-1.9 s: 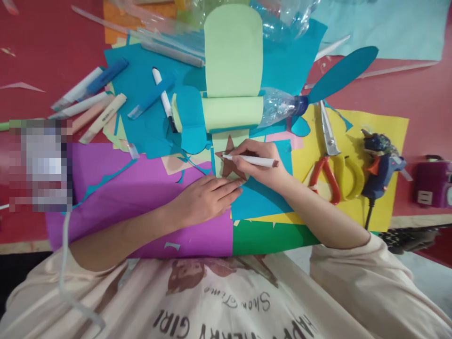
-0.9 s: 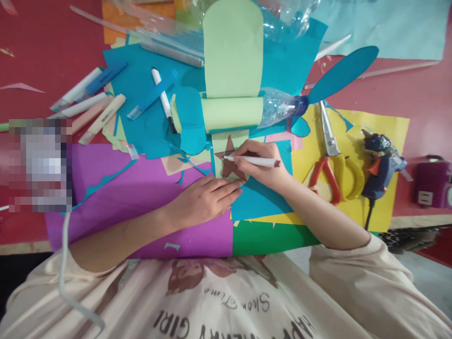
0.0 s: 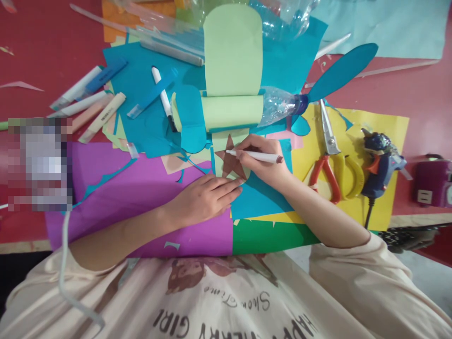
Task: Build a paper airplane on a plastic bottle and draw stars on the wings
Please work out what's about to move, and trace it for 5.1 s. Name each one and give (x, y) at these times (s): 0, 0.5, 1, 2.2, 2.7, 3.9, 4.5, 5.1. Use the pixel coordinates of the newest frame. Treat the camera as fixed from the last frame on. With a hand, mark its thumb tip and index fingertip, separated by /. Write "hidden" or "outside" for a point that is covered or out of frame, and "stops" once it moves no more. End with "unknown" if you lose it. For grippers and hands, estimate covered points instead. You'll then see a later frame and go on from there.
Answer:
white marker with brown tip and end: (255, 155) (255, 161) (257, 159) (271, 146) (237, 189) (282, 147) (280, 146) (261, 151)
plastic bottle airplane with green paper wings: (232, 110) (232, 110) (232, 110) (220, 87) (254, 104) (234, 109) (234, 111) (234, 113)
left hand: (231, 200)/(240, 191) (230, 200)/(240, 191) (230, 200)/(240, 191) (224, 193)/(236, 185) (218, 172)/(221, 153) (212, 165)/(215, 141) (216, 173)/(221, 157) (226, 189)/(233, 177)
right hand: (236, 153)/(239, 158) (233, 159)/(236, 166) (235, 156)/(239, 165) (248, 145)/(259, 128) (220, 196)/(221, 185) (283, 140)/(248, 139) (275, 138)/(255, 150) (238, 151)/(240, 150)

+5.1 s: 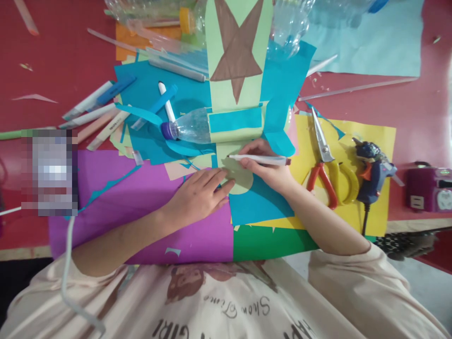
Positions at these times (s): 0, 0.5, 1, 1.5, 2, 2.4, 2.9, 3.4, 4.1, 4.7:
white marker with brown tip and end: (260, 159) (246, 165) (246, 166) (256, 164) (268, 160) (274, 159) (279, 157) (287, 164) (281, 166) (272, 181)
left hand: (227, 195)/(233, 183) (231, 203)/(234, 185) (229, 203)/(235, 185) (228, 202)/(234, 185) (228, 202)/(233, 185) (226, 201)/(233, 186) (226, 201)/(233, 186) (227, 200)/(232, 185) (218, 185)/(229, 181) (216, 181)/(231, 167)
right hand: (239, 159)/(240, 157) (227, 165)/(228, 164) (228, 165)/(229, 166) (239, 161)/(244, 164) (249, 158)/(254, 162) (256, 157)/(259, 163) (260, 155)/(269, 162) (263, 159)/(266, 166) (259, 160)/(263, 167) (250, 176)/(254, 179)

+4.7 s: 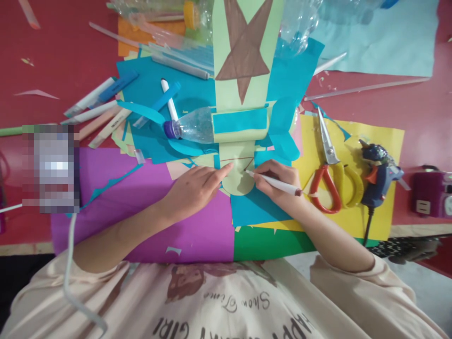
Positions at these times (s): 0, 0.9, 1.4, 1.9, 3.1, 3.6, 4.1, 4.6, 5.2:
white marker with brown tip and end: (275, 183) (257, 202) (275, 191) (264, 164) (261, 164) (261, 170) (261, 177) (259, 181) (257, 188)
left hand: (218, 181)/(233, 168) (223, 188)/(232, 180) (220, 186)/(232, 180) (218, 187)/(233, 180) (219, 187)/(233, 181) (221, 186)/(231, 182) (220, 184)/(225, 184) stops
right hand: (253, 177)/(256, 180) (236, 195)/(240, 200) (250, 185)/(251, 187) (254, 164)/(247, 158) (251, 163)/(244, 158) (251, 168)/(242, 166) (249, 175)/(243, 175) (246, 180)/(243, 183) (243, 188)/(243, 194)

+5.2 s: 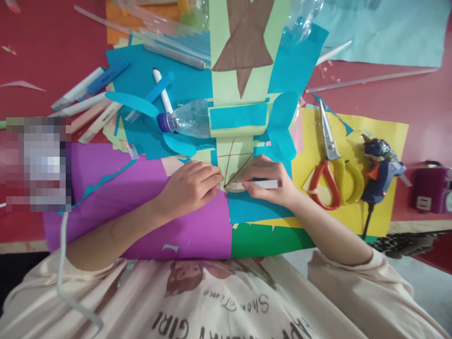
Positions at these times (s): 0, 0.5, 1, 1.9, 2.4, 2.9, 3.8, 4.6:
white marker with brown tip and end: (254, 185) (265, 156) (262, 155) (269, 163) (278, 169) (270, 169) (255, 169) (249, 171)
right hand: (240, 185)/(240, 191) (255, 157)/(248, 152) (251, 155)/(245, 149) (256, 160)/(253, 159) (267, 165)/(261, 173) unknown

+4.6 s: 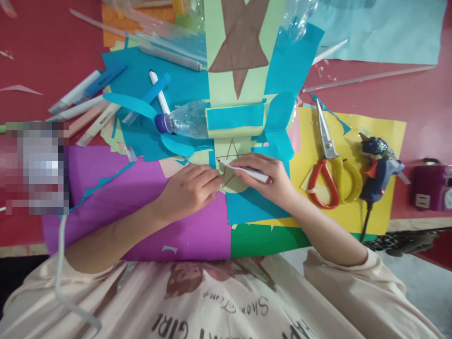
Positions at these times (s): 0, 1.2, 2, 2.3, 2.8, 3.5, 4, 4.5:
white marker with brown tip and end: (246, 171) (276, 181) (263, 179) (257, 182) (256, 182) (255, 192) (257, 181) (255, 191)
right hand: (235, 174)/(228, 171) (263, 178)/(268, 191) (241, 177)/(238, 174) (237, 180)/(236, 178) (236, 180)/(236, 181) (235, 195)/(236, 195) (237, 179)/(237, 180) (235, 193)/(237, 194)

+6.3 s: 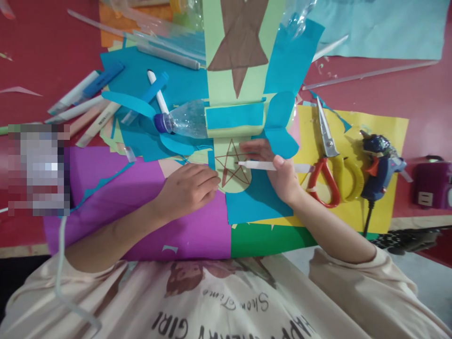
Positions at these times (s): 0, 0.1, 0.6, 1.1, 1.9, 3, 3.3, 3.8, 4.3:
white marker with brown tip and end: hidden (276, 162) (265, 177) (261, 176) (261, 181) (263, 174) (261, 175) (266, 174) (262, 177)

